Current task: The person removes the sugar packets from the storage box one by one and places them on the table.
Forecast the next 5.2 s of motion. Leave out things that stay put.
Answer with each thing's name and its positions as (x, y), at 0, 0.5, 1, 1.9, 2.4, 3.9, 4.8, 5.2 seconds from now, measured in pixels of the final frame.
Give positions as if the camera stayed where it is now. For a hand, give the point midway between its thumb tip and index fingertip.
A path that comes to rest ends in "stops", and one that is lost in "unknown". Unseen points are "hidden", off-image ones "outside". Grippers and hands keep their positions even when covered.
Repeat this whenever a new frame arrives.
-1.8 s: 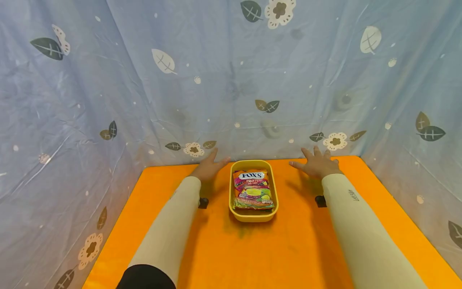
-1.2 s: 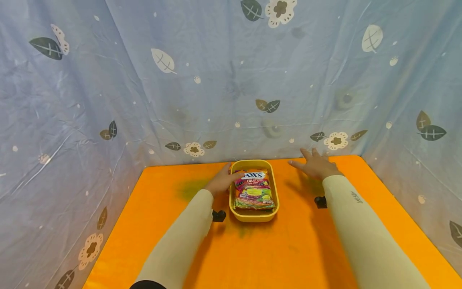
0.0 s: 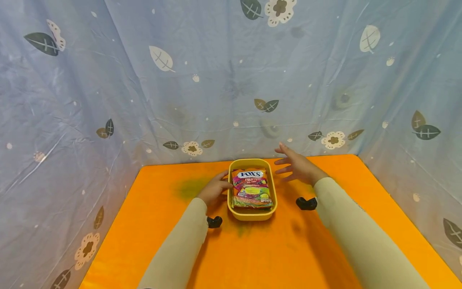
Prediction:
orange-red Fox's Fruits candy packet: (251, 188) (251, 188) (251, 188) (250, 188) (249, 188) (257, 179) (274, 170) (280, 167)
right hand: (278, 147) (268, 157) (267, 152) (260, 161) (254, 170) (263, 168) (284, 159) (292, 158)

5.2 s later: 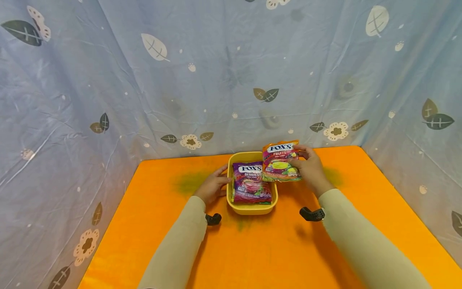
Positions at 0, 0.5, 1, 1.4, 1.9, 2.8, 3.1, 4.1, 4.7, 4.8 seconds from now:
orange-red Fox's Fruits candy packet: (281, 161) (287, 160) (293, 162) (295, 172) stops
right hand: (293, 151) (301, 150) (306, 153) (306, 160) (308, 164) (313, 161) (305, 160) (269, 159) (259, 163) (258, 163)

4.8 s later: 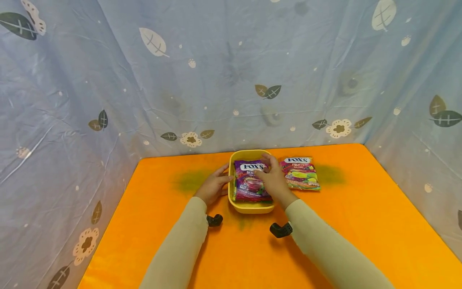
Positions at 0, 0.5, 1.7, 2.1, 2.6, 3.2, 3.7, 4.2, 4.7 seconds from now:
purple Fox's Berries candy packet: (252, 181) (250, 180) (250, 181) (250, 179) (250, 178) (250, 176) (251, 174) (263, 166) (276, 164)
right hand: (260, 162) (261, 165) (260, 166) (256, 167) (256, 167) (256, 166) (258, 162) (274, 155) (288, 153)

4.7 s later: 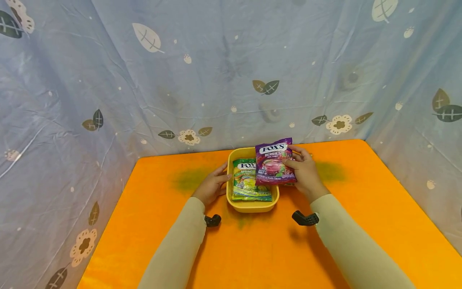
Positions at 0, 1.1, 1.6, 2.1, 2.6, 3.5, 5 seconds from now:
purple Fox's Berries candy packet: (275, 162) (305, 160) (320, 161) (329, 164) (334, 168) (337, 171) (339, 173)
right hand: (287, 150) (321, 147) (335, 149) (344, 152) (349, 154) (353, 159) (350, 154)

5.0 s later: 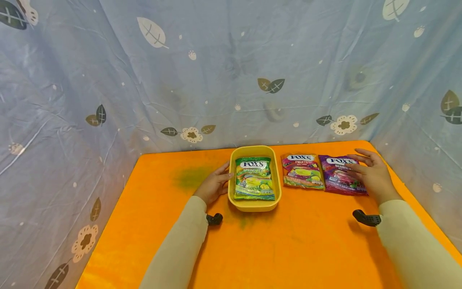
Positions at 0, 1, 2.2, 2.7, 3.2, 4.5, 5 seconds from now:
right hand: (354, 155) (317, 156) (269, 157) (259, 162) (259, 163) stops

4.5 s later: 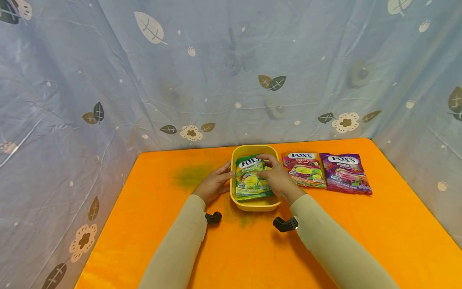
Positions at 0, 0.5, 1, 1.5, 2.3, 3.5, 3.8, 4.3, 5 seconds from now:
green Fox's candy packet: (253, 177) (253, 176) (253, 175) (253, 175) (253, 173) (264, 171) (273, 170) (289, 172) (307, 180)
right hand: (258, 164) (258, 164) (258, 164) (259, 163) (262, 161) (278, 159) (288, 159) (305, 160) (323, 168)

